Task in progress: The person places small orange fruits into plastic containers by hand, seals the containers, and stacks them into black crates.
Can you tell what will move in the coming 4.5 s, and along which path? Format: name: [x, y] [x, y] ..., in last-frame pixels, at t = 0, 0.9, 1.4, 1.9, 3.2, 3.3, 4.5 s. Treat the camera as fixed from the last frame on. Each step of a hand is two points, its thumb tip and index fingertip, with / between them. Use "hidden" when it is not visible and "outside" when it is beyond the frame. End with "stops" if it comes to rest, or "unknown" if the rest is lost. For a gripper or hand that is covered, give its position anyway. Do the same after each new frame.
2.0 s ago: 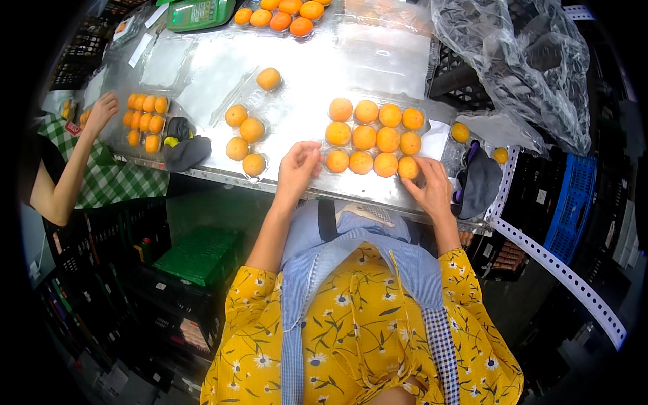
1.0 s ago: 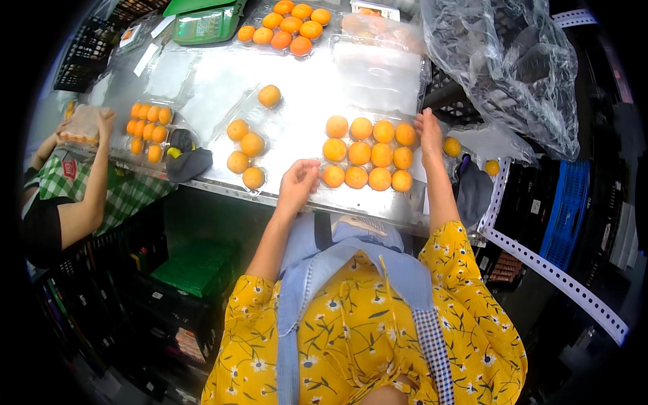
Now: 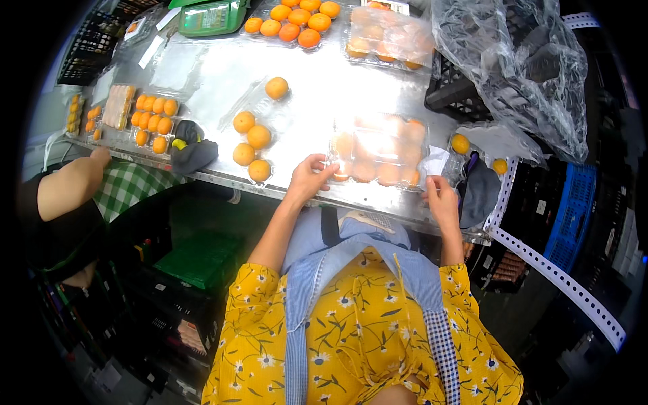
clear clamshell full of orange fruits: [378, 151] [376, 144] [376, 142] [375, 139] [374, 136] [375, 136] [377, 150]
left hand: [335, 167]/[324, 160] [328, 156]/[319, 147] [334, 166]/[322, 162] [347, 165]/[351, 169] [321, 140]/[319, 144] [323, 139]/[321, 143] [330, 162]/[330, 165]
right hand: [428, 180]/[429, 179] [397, 189]/[395, 186] [395, 177]/[390, 177] [393, 178]/[390, 176] [420, 162]/[417, 163] [418, 159]/[416, 159] [397, 56]/[402, 48]

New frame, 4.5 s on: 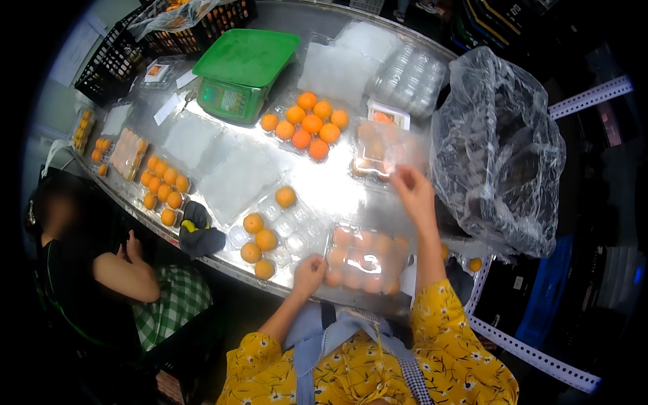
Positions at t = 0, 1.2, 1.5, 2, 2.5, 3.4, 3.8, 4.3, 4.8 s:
printed fruit label sticker: [388, 115] [400, 115] [383, 106] [321, 263] [341, 289] [369, 306] [380, 266] [369, 271] [365, 258]
white label backing paper: hidden hidden hidden hidden hidden [327, 265] [285, 286] [325, 301] [327, 288]
left hand: [324, 263]/[323, 265] [336, 264]/[337, 264] [336, 271]/[336, 266] [336, 261]/[334, 250] [338, 268]/[340, 278] [300, 248]/[314, 247] [283, 248]/[282, 240] [347, 274]/[344, 275] [343, 257]/[335, 257]
right hand: [394, 180]/[398, 170] [426, 116]/[432, 116] [417, 105]/[420, 99] [344, 249]/[344, 234] [352, 282]/[353, 275] [355, 295]/[360, 295] [402, 264]/[403, 261] [387, 268]/[388, 267] [384, 260]/[388, 260]

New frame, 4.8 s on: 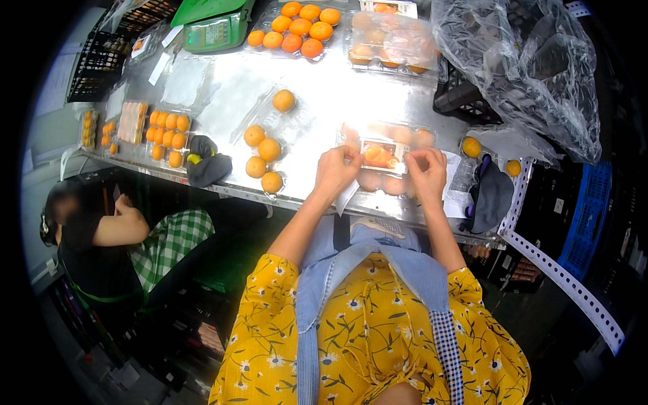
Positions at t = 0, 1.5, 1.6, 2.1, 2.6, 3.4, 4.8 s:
clear clamshell full of orange fruits: [387, 159] [399, 185] [407, 217] [452, 283] [465, 247] [467, 241] hidden
printed fruit label sticker: [384, 156] [396, 177] [401, 211] [449, 274] hidden hidden hidden
white label backing paper: [346, 196] hidden hidden hidden hidden hidden [309, 257]
left hand: [360, 158]/[353, 160] [347, 209]/[338, 212] [338, 220]/[333, 217] [411, 222]/[414, 205] [385, 219]/[376, 184] [401, 227]/[388, 195] [312, 221]/[311, 216]
right hand: [408, 158]/[413, 158] [390, 206]/[394, 196] [394, 241]/[400, 227] [441, 285]/[442, 283] [454, 255]/[459, 254] [463, 248]/[467, 255] [390, 219]/[387, 213]

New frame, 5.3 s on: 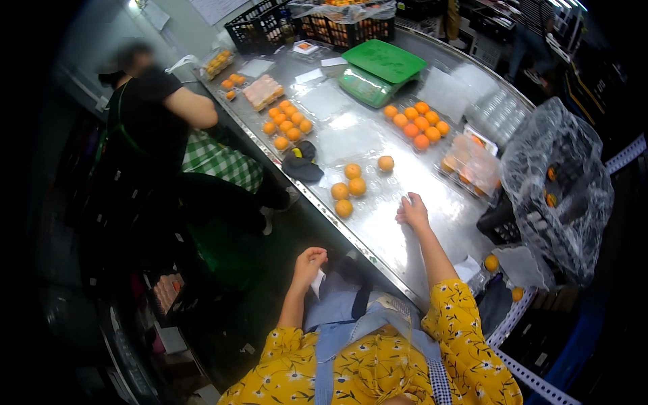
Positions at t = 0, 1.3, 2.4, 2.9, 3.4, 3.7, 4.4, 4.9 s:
partly filled clear clamshell: [364, 182] [412, 210] [435, 228] stops
white label backing paper: [318, 282] [369, 197] [362, 232] [357, 212] stops
small orange fruit: [386, 163] [442, 208] [470, 245] [433, 237] [426, 235] [425, 242] [417, 232] [420, 236]
small orange fruit: [352, 171] [402, 197] [433, 216] stops
small orange fruit: [356, 186] [398, 216] [424, 229] stops
small orange fruit: [340, 191] [382, 209] [410, 216] stops
small orange fruit: [343, 208] [378, 226] [397, 237] stops
left hand: [324, 254]/[324, 251] [379, 170]/[377, 170] [384, 212]/[385, 212] [421, 216]/[427, 224] [422, 222]/[429, 240] [423, 228]/[429, 245] [413, 214]/[427, 226] [412, 217]/[423, 228]
right hand: [401, 200]/[406, 196] [430, 259]/[437, 248] [457, 255]/[472, 242] [423, 248]/[441, 231] [423, 236]/[429, 226] [440, 234]/[426, 232] [439, 240]/[434, 237] [414, 248]/[428, 230]

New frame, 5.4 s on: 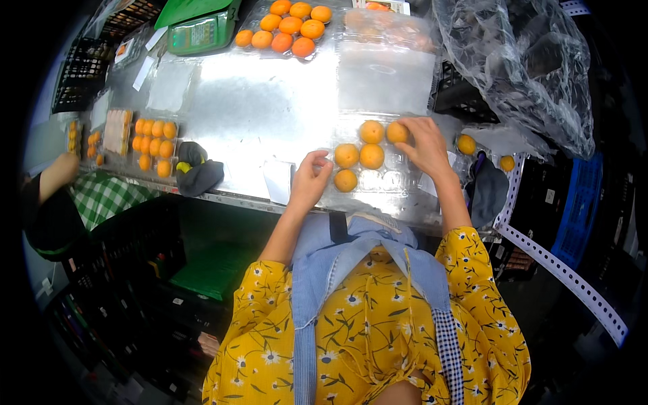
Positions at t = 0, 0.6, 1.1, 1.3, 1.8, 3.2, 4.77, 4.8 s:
small orange fruit: [372, 132] [368, 126] [379, 130] [367, 147] [357, 152] [369, 126] stops
small orange fruit: [372, 156] [372, 156] [372, 156] hidden hidden [366, 150] [374, 174] [371, 173]
small orange fruit: [346, 156] [346, 156] [346, 156] [346, 156] [346, 156] [341, 148] [349, 188] [347, 188]
left hand: [330, 166]/[325, 156] [324, 163]/[327, 154] [342, 163]/[331, 138] [373, 169]/[365, 129] [337, 143]/[363, 149] [336, 157]/[329, 142] [359, 166]/[372, 167] [357, 164]/[371, 166]
right hand: [401, 146]/[403, 123] [372, 139]/[379, 117] [392, 121]/[379, 129] [383, 137]/[366, 149] [368, 165]/[372, 136] [371, 154]/[369, 132] [378, 167]/[373, 153] [379, 167]/[373, 153]

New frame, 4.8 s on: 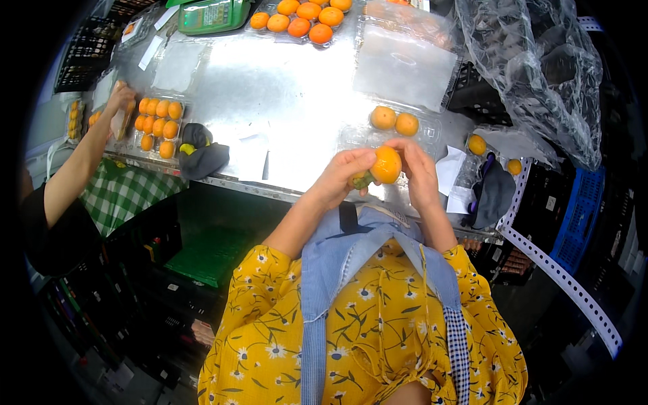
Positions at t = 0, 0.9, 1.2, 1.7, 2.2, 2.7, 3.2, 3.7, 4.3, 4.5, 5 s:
small orange fruit: [385, 165] [411, 149] [402, 148] [401, 148] [401, 147] [407, 152] [407, 152] [407, 152] [407, 152] hidden hidden
small orange fruit: [360, 179] [375, 146] [381, 144] [381, 143] [382, 144] [382, 144] [382, 144] [382, 144] [382, 144] hidden hidden
small orange fruit: hidden hidden hidden hidden [349, 162] [350, 122] [363, 112] [353, 110] [398, 159] hidden hidden
left hand: [372, 155]/[385, 159] [376, 160]/[369, 127] [380, 159]/[382, 134] [376, 156]/[383, 137] [350, 179]/[349, 151] [352, 134]/[345, 111] [354, 122]/[361, 100] [345, 89]/[340, 89] [375, 189]/[398, 175] [369, 183]/[401, 162] [359, 172]/[396, 148]
right hand: [394, 160]/[388, 145] [407, 163]/[418, 136] [403, 165]/[409, 137] [401, 164]/[407, 137] [402, 159]/[404, 145] [401, 166]/[402, 170] [425, 204]/[425, 203] [378, 276]/[375, 276] [379, 294]/[376, 291] [376, 290]/[365, 286] [378, 306]/[376, 299]

